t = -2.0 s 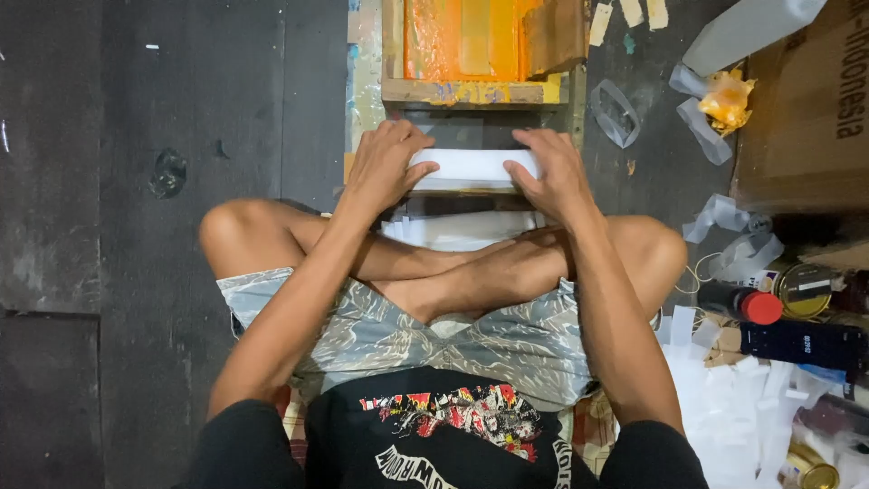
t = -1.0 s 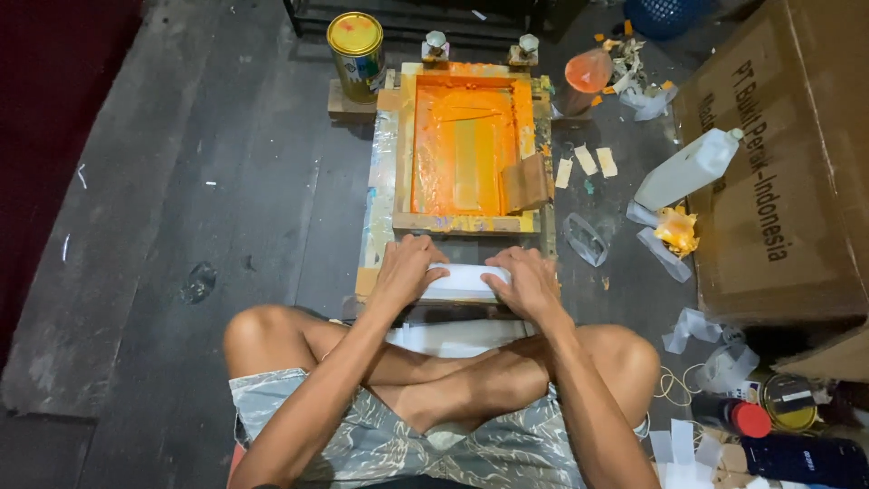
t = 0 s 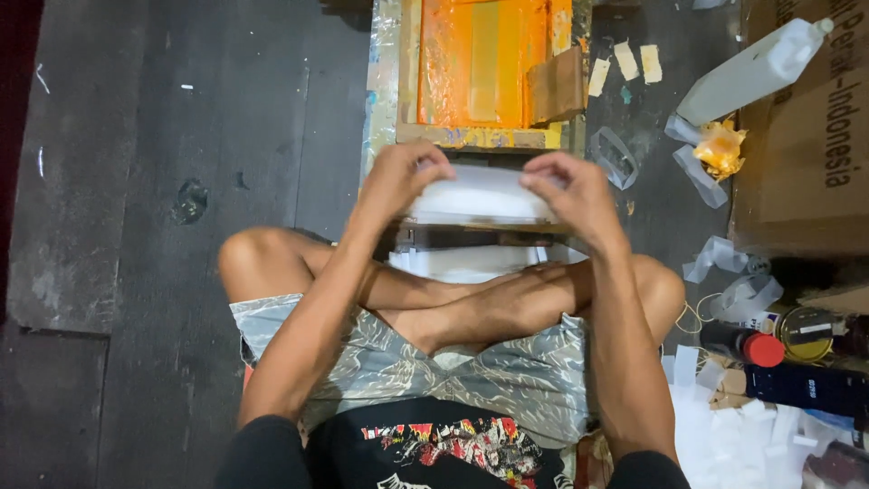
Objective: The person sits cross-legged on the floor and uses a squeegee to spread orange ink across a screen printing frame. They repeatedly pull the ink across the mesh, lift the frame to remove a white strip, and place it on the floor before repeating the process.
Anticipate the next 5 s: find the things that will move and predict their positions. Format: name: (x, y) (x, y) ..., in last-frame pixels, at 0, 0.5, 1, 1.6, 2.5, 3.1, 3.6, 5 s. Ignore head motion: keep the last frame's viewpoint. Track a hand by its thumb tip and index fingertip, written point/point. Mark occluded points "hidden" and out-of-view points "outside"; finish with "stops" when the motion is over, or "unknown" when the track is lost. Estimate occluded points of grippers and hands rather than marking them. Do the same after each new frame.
translucent white strip: (486, 181) (478, 170) (480, 156) (480, 164) (493, 207) (484, 174) (481, 136) (482, 127)
wooden screen printing frame with orange mesh: (485, 54) (485, 54) (485, 54) (485, 54) (484, 69) (491, 32) (489, 21) (487, 8)
left hand: (453, 172)/(451, 166) (417, 144)/(406, 112) (399, 154)/(389, 128) (461, 216)/(466, 210) (397, 144)/(392, 139) (393, 88)/(387, 81) (392, 89)/(387, 80) (395, 92)/(390, 88)
right hand: (523, 182)/(523, 168) (540, 198)/(543, 187) (567, 156)/(581, 142) (497, 184)/(492, 170) (513, 225)/(510, 217) (506, 194)/(496, 187) (490, 195)/(498, 172) (480, 186)/(477, 175)

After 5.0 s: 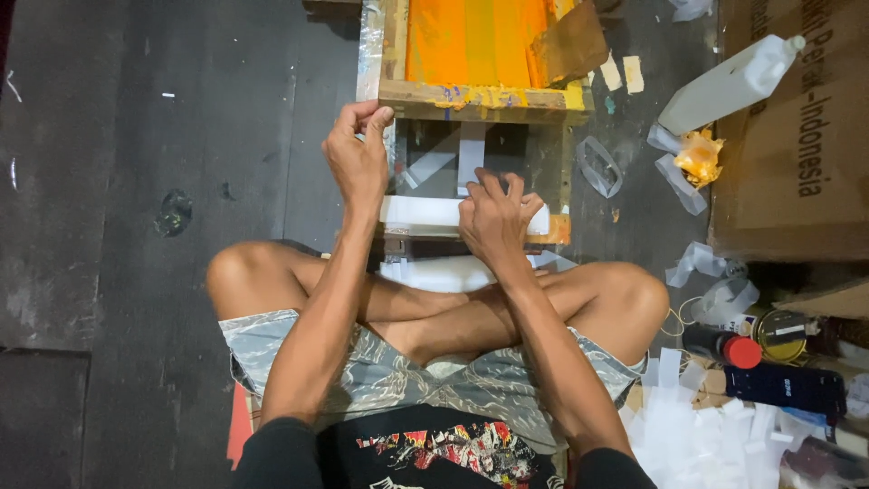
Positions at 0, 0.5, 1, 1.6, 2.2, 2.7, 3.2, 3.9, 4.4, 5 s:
translucent white strip: (472, 141) (473, 136) (473, 134) (471, 123) (470, 120) (469, 112) (472, 110) (472, 112) (472, 111) (474, 104)
wooden screen printing frame with orange mesh: (482, 38) (480, 33) (483, 7) (483, 3) outside outside outside outside outside outside
left hand: (386, 109)/(381, 105) (387, 101)/(379, 102) (388, 103)/(379, 104) (384, 91)/(378, 93) (380, 86)/(376, 87) (381, 68)/(374, 70) (379, 57)/(372, 60) (381, 62)/(376, 63) (382, 59)/(375, 62) (382, 40)/(375, 45)
right hand: (471, 200)/(468, 188) (475, 199)/(469, 182) (476, 194)/(469, 178) (476, 177)/(469, 162) (473, 171)/(468, 158) (461, 168)/(465, 168) (468, 173)/(467, 157) (474, 165)/(474, 149) stops

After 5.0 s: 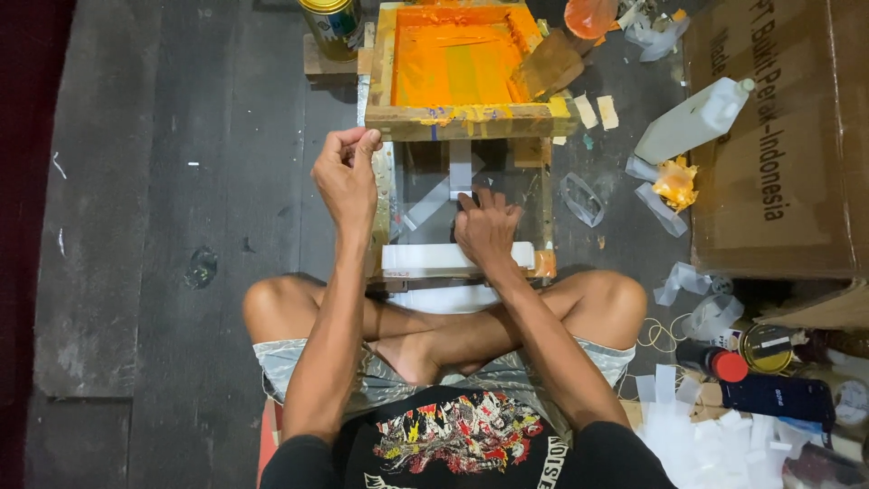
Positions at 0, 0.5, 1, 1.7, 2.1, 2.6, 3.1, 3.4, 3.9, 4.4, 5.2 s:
wooden screen printing frame with orange mesh: (462, 65) (458, 66) (462, 114) stops
wooden squeegee: (551, 64) (551, 64) (551, 64) (551, 64) (522, 151) (463, 92) (457, 99) (458, 144) (463, 178) (457, 94) (462, 184)
left hand: (374, 129)/(369, 132) (375, 133)/(370, 136) (389, 200)/(385, 207) (400, 215)/(387, 205) (405, 149)/(383, 141) (411, 118)/(384, 106) (402, 114)/(385, 98) (402, 121)/(383, 100) (400, 127)/(385, 111) stops
right hand: (465, 214)/(459, 198) (473, 220)/(464, 203) (490, 240)/(475, 223) (509, 208)/(493, 199) (511, 166)/(542, 147) (465, 100)/(462, 95) (466, 105)/(451, 99) (471, 152)/(464, 156) (479, 187)/(463, 183) (470, 102)/(467, 106) (483, 191)/(480, 195)

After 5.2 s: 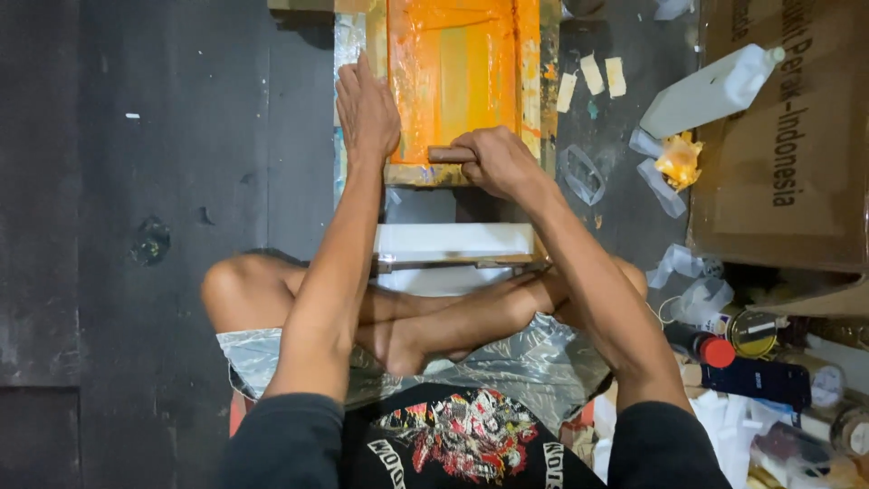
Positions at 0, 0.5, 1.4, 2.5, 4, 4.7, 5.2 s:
wooden squeegee: (459, 155) (452, 45) (459, 153) (459, 145) (456, 163) (448, 60) (450, 135)
left hand: (379, 82)/(364, 53) (374, 82)/(367, 68) (376, 90)/(368, 71) stops
right hand: (481, 164)/(477, 168) (464, 53)/(464, 59) (481, 164)/(478, 164) (477, 151)/(471, 156) (475, 171)/(465, 171) (455, 72)/(451, 67) (460, 143)/(459, 142)

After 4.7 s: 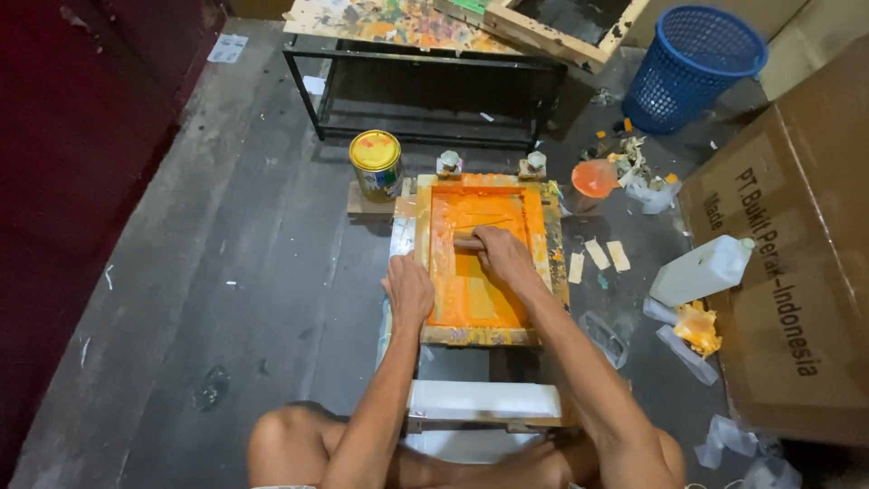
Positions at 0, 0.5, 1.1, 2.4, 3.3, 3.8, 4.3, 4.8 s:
wooden squeegee: (475, 243) (477, 298) (477, 260) (478, 298) (481, 305) (481, 274) (477, 253) (482, 320)
right hand: (481, 251)/(478, 247) (486, 305)/(485, 304) (483, 269)/(482, 269) (492, 307)/(479, 311) (491, 312)/(489, 311) (488, 285)/(479, 287) (485, 260)/(481, 258) (489, 328)/(484, 328)

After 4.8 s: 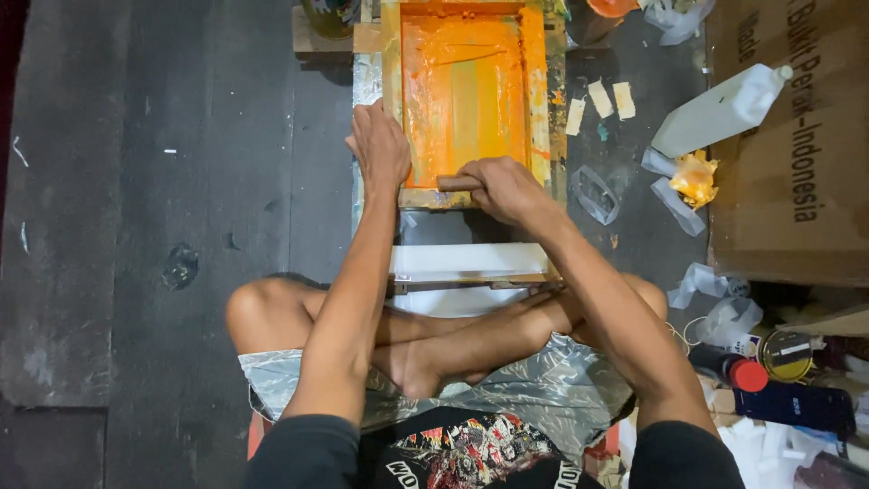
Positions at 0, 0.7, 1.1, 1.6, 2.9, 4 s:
wooden squeegee: (467, 182) (461, 84) (467, 154) (464, 154) (467, 180) (467, 176)
right hand: (475, 191)/(469, 192) (472, 97)/(461, 91) (484, 160)/(472, 165) (481, 163)/(472, 173) (488, 187)/(471, 189) (481, 184)/(479, 185)

